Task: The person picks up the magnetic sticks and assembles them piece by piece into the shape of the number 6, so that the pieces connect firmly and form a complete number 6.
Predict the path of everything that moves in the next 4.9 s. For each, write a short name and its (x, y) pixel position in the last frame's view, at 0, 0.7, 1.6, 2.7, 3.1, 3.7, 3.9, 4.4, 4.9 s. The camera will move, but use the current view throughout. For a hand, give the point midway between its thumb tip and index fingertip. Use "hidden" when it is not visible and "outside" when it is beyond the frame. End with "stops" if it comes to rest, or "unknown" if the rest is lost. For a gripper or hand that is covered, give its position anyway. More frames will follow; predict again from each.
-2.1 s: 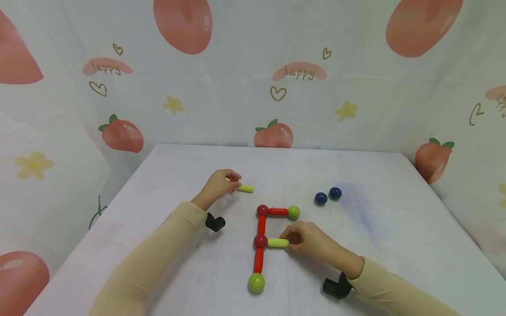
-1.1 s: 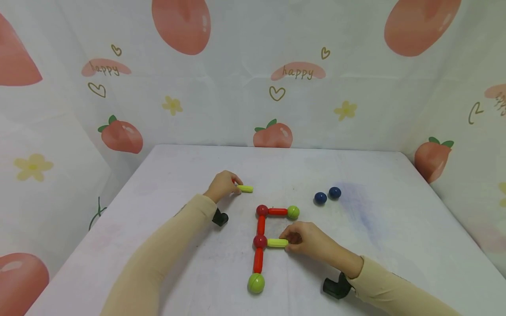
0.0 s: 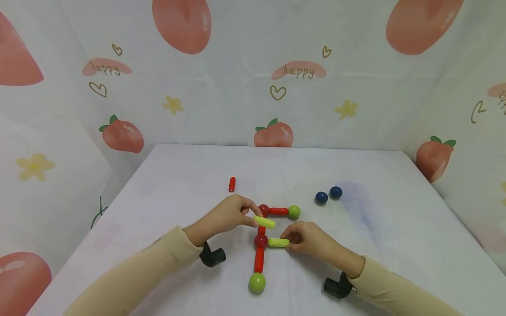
yellow-green magnetic stick: (265, 222) (276, 271) (279, 268) (278, 268) (278, 268) (278, 268) (278, 267) (279, 279) (277, 281)
left hand: (257, 224) (270, 272) (273, 270) (262, 243) stops
right hand: (283, 246) (283, 246) (283, 247) (283, 246) (281, 240) (274, 269) (273, 272) (273, 284) (272, 287)

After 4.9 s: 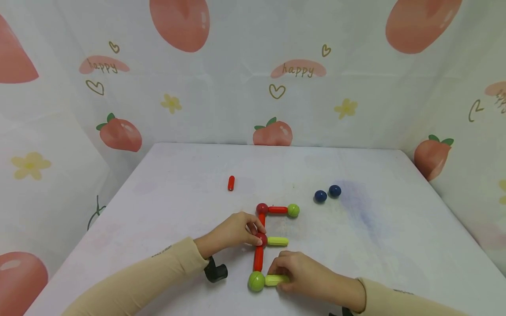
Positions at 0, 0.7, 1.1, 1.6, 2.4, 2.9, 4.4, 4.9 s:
dark blue magnetic ball: (320, 196) (320, 196) (320, 196) (320, 196) (320, 196) (320, 196) (319, 204) (313, 212)
right hand: (272, 286) (273, 288) (281, 288) (282, 287) (282, 283) (298, 210) (315, 203) (308, 213)

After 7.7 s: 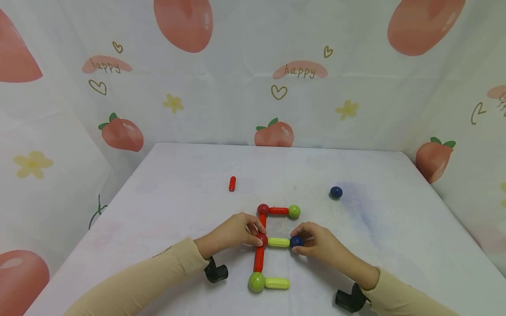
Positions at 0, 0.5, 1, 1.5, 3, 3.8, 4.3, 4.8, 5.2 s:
red magnetic stick: (232, 183) (232, 183) (232, 183) (232, 183) (232, 183) (233, 183) (235, 186) (273, 201) (288, 258)
left hand: (261, 242) (261, 242) (261, 242) (261, 242) (260, 236) (228, 186) (232, 190) (267, 205) (282, 261)
right hand: (290, 245) (290, 244) (299, 225) (297, 212) (293, 245) stops

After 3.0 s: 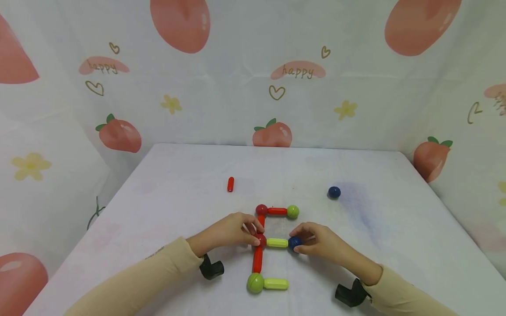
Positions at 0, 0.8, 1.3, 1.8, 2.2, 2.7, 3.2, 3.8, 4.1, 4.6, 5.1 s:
red magnetic stick: (231, 184) (231, 184) (234, 186) (271, 201) (287, 259) (286, 266) stops
left hand: (258, 237) (226, 187) (230, 191) (265, 206) (281, 262) (281, 271) (280, 269) (260, 238) (261, 242) stops
right hand: (291, 245) (291, 246) (291, 245) (291, 246) (292, 245) (291, 245) (291, 245) (291, 246) (291, 246) (289, 236) (279, 263)

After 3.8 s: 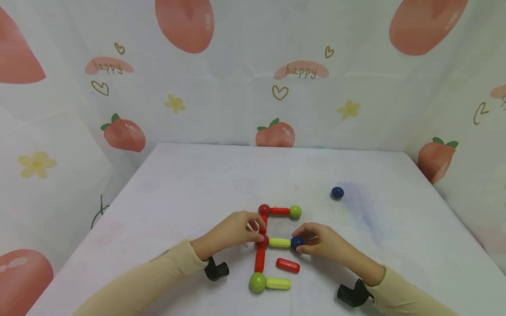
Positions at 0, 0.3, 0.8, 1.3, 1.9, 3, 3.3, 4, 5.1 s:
red magnetic stick: (288, 265) (288, 265) (288, 265) (288, 265) (288, 266) (304, 269) (301, 263) stops
right hand: (294, 246) (293, 246) (292, 236) (281, 263) (283, 270) (300, 269) (300, 264) (299, 267) (303, 263)

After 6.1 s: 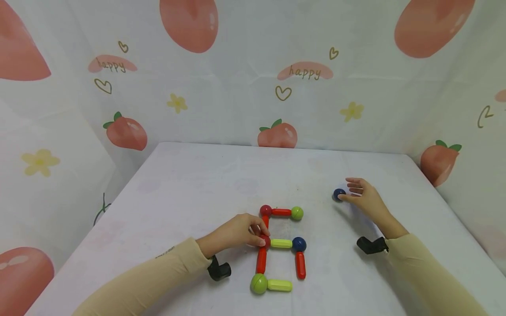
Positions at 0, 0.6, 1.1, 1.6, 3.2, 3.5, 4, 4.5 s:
dark blue magnetic ball: (339, 195) (339, 195) (339, 195) (340, 195) (329, 195) (319, 207) (301, 247) (301, 283)
left hand: (264, 243) (264, 243) (265, 234) (277, 282) unknown
right hand: (341, 188) (335, 195) (336, 195) (335, 195) (324, 194) (313, 207) (297, 250) (296, 288)

